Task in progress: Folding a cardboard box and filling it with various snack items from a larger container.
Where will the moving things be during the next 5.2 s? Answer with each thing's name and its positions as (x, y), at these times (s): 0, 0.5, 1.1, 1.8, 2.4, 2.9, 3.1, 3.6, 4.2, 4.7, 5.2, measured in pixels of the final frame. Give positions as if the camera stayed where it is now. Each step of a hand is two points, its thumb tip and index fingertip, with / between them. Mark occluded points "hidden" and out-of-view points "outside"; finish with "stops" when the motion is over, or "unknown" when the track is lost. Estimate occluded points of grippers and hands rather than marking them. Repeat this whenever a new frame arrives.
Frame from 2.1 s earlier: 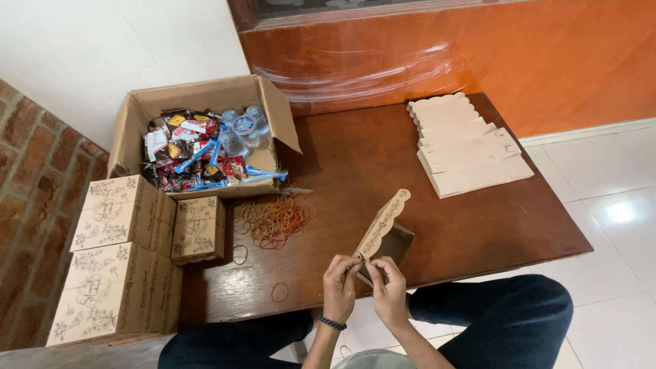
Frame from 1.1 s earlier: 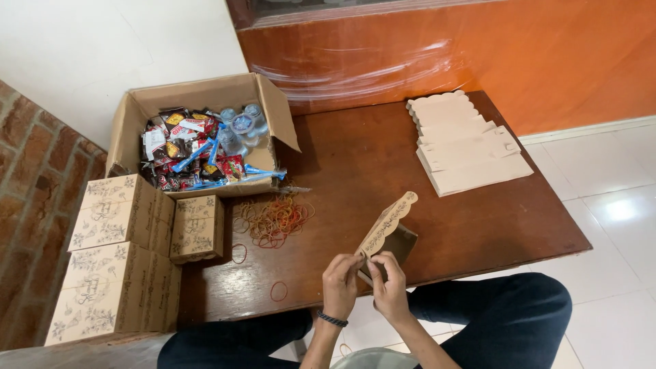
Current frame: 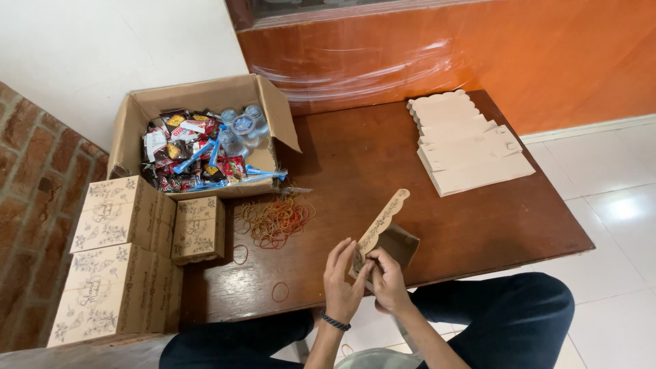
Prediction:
small kraft box with scalloped lid: (386, 244) (390, 247) (364, 272) (353, 260) (338, 249) (335, 246) stops
left hand: (368, 263)/(356, 240) (359, 262)/(355, 245) (317, 258)/(315, 238) (338, 258)/(329, 248) (365, 260)/(368, 265) (360, 264)/(364, 259) (362, 264)/(364, 263) stops
right hand: (369, 260)/(364, 265) (363, 259)/(359, 261) (393, 253)/(393, 248) (383, 246)/(382, 243) (377, 260)/(375, 253) (376, 260)/(374, 259) stops

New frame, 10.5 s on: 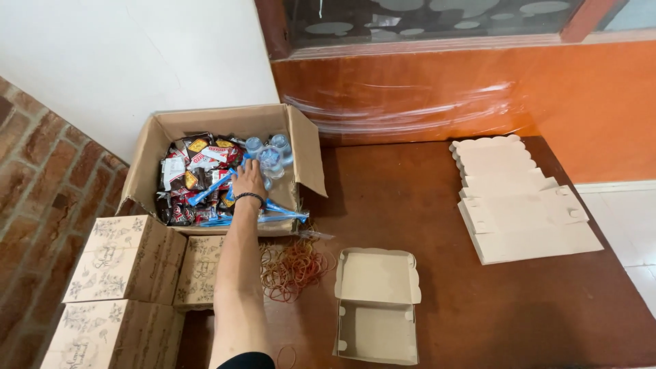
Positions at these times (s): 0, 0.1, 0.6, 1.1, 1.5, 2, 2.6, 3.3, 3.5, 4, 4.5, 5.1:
sealed clear water cup: (258, 174) (257, 176) (254, 188) (276, 288) outside (408, 353) (353, 338) (356, 339) (356, 337) (388, 318) (390, 313) (394, 325)
left hand: (260, 188)/(255, 165) (261, 191)/(260, 167) (251, 201)/(246, 171) (279, 296)/(255, 278) outside (337, 348)/(320, 331) (354, 364)/(331, 328) outside/(340, 328) outside/(340, 328) (363, 368)/(342, 328) (362, 366)/(340, 327) (328, 340)/(305, 307)

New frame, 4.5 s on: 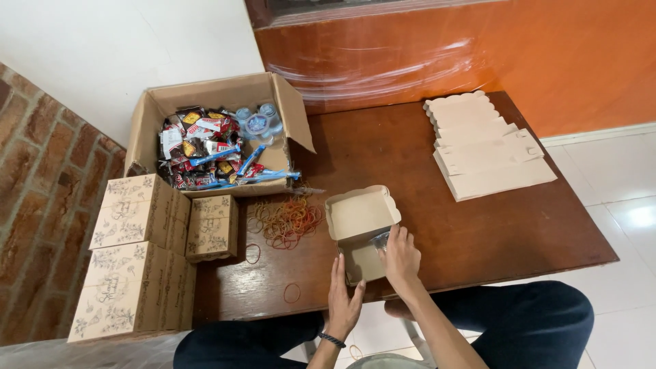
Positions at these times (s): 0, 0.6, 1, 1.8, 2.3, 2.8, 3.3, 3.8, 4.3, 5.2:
red snack packet: hidden hidden hidden hidden hidden (228, 162) (211, 146) (319, 238) (351, 261) (393, 266)
left hand: (363, 279)/(341, 254) (331, 260)/(309, 239) (260, 180)/(255, 176) (246, 173)/(228, 167) (256, 172)/(232, 174) (223, 178)/(216, 171) (212, 154)/(203, 146) (318, 247)/(320, 245) (352, 273)/(345, 271) (371, 290)/(372, 274)
right hand: (379, 253)/(395, 228) (380, 247)/(408, 223) (430, 243)/(430, 234) (430, 249)/(427, 244) (430, 250)/(427, 245) (430, 250)/(426, 245) (429, 249)/(427, 244) (427, 251)/(426, 243) (430, 253)/(428, 244) (397, 270)/(400, 272)

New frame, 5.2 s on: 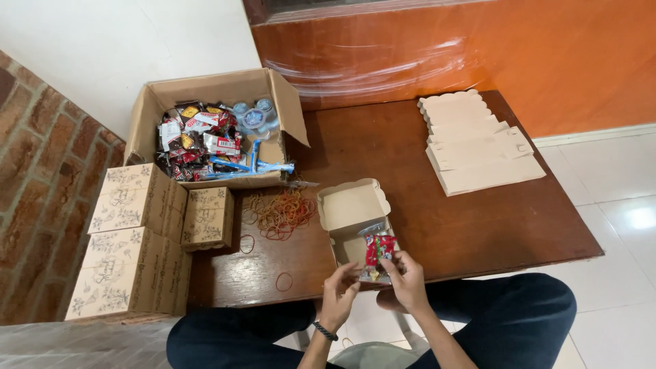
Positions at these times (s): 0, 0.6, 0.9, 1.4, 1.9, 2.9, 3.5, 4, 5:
red snack packet: (378, 255) (355, 242) (352, 249) (348, 250) (348, 251) (348, 253) (350, 245) (350, 238) (350, 238)
left hand: (356, 278)/(357, 263) (334, 264)/(321, 253) (334, 265)/(323, 253) (333, 265)/(323, 253) (348, 266)/(333, 255) (350, 283)/(331, 246) (343, 273)/(328, 246) (342, 281)/(329, 248) (270, 200)/(265, 188)
right hand: (382, 259)/(385, 261) (358, 241)/(368, 247) (355, 249)/(369, 260) (356, 250)/(367, 261) (355, 250)/(365, 262) (356, 257)/(362, 256) (351, 258)/(355, 260) (411, 236)/(405, 229) (405, 251)/(405, 219)

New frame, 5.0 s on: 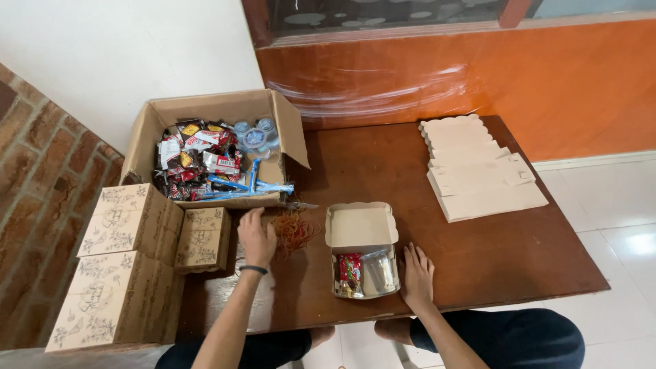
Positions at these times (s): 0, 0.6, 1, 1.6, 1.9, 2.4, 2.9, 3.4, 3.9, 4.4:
blue snack stick: (228, 183) (228, 181) (227, 179) (219, 194) (221, 192) (220, 195) (225, 197) (356, 267) (357, 271) (359, 277)
left hand: (269, 222)/(264, 210) (250, 191)/(247, 192) (253, 193)/(245, 188) (252, 191)/(242, 195) (251, 188)/(242, 201) (224, 200)/(236, 187) (228, 201)/(235, 192) (353, 269)/(365, 271) (355, 274)/(365, 277) (352, 275)/(360, 269)
right hand: (407, 277)/(406, 245) (403, 269)/(401, 241) (405, 259)/(401, 242) (405, 258)/(401, 242) (404, 256)/(399, 241) (404, 255)/(399, 239) (401, 277)/(399, 238) (401, 261)/(399, 242) stops

